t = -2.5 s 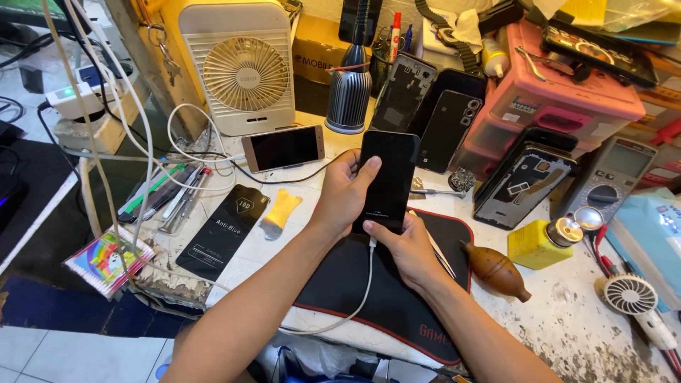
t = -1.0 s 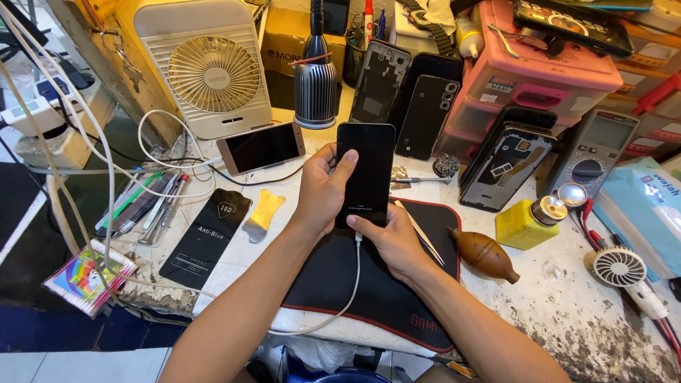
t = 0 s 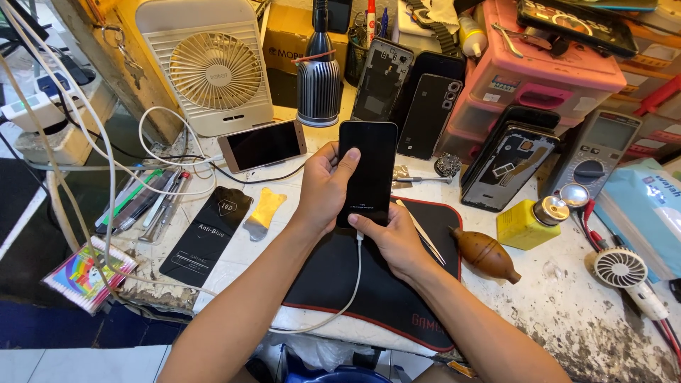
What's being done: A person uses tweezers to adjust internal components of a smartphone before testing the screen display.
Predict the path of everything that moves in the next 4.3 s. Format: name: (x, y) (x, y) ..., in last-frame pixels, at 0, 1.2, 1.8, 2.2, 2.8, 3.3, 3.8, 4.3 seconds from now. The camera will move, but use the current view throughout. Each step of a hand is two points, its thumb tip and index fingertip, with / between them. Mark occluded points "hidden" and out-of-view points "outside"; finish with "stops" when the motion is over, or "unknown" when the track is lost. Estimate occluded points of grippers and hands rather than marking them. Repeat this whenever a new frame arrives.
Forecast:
left hand: (355, 148)/(361, 146) (354, 158)/(356, 170) (345, 159)/(350, 154) (361, 157)/(365, 159) (363, 152)/(367, 159) (368, 149)/(371, 156) (365, 151)/(364, 153) (363, 153)/(363, 154)

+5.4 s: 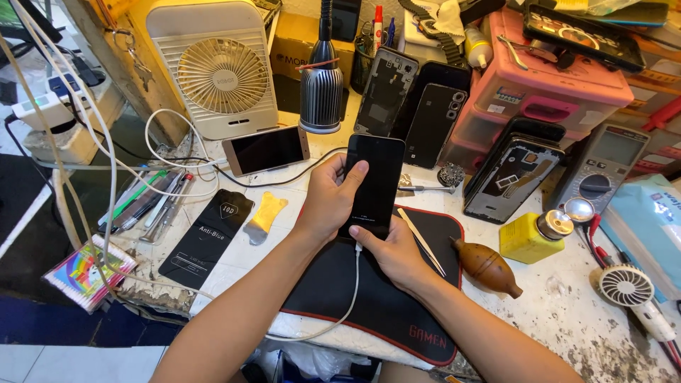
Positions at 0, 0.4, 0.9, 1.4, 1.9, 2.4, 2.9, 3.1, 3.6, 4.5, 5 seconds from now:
left hand: (367, 158)/(371, 167) (368, 157)/(369, 165) (366, 158)/(366, 164) (367, 158)/(365, 164) (366, 158)/(363, 161) (344, 149)/(353, 159) (333, 149)/(351, 163) stops

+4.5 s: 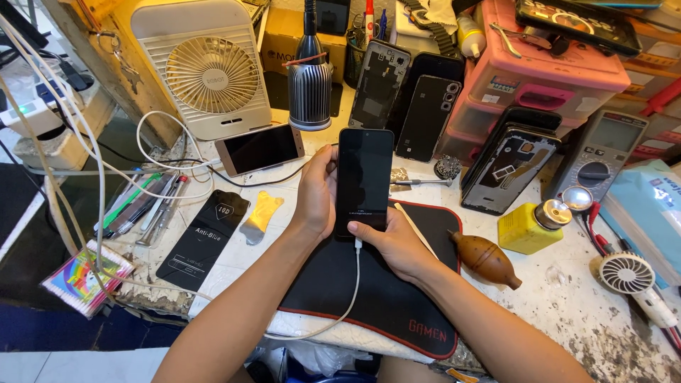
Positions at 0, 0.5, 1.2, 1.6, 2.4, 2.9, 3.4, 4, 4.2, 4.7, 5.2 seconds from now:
left hand: (326, 146)/(345, 157) (327, 146)/(344, 158) (326, 146)/(343, 160) (328, 146)/(343, 160) (333, 151)/(339, 162) (336, 150)/(339, 162) stops

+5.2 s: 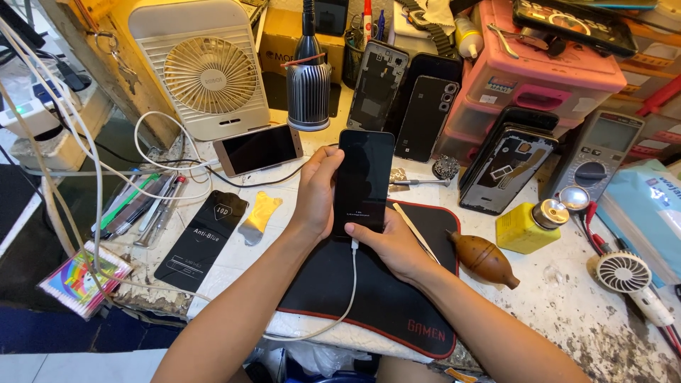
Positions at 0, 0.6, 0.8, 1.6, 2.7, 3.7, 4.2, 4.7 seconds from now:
black smartphone with exposed back: (362, 184) (363, 188) (364, 188) (368, 183) (371, 201) (344, 187) (346, 189) (353, 192)
left hand: (338, 153)/(338, 163) (354, 154)/(362, 160) (347, 154)/(363, 160) (334, 149)/(362, 142) (389, 197)/(380, 155) (317, 150)/(393, 147) (318, 154)/(395, 150) (332, 168)/(401, 160)
right hand: (345, 225)/(344, 213) (348, 226)/(358, 198) (349, 225)/(360, 197) (354, 222)/(363, 190) (350, 244)/(373, 189) (368, 239)/(358, 241) (364, 244)/(359, 247) (361, 245)/(362, 254)

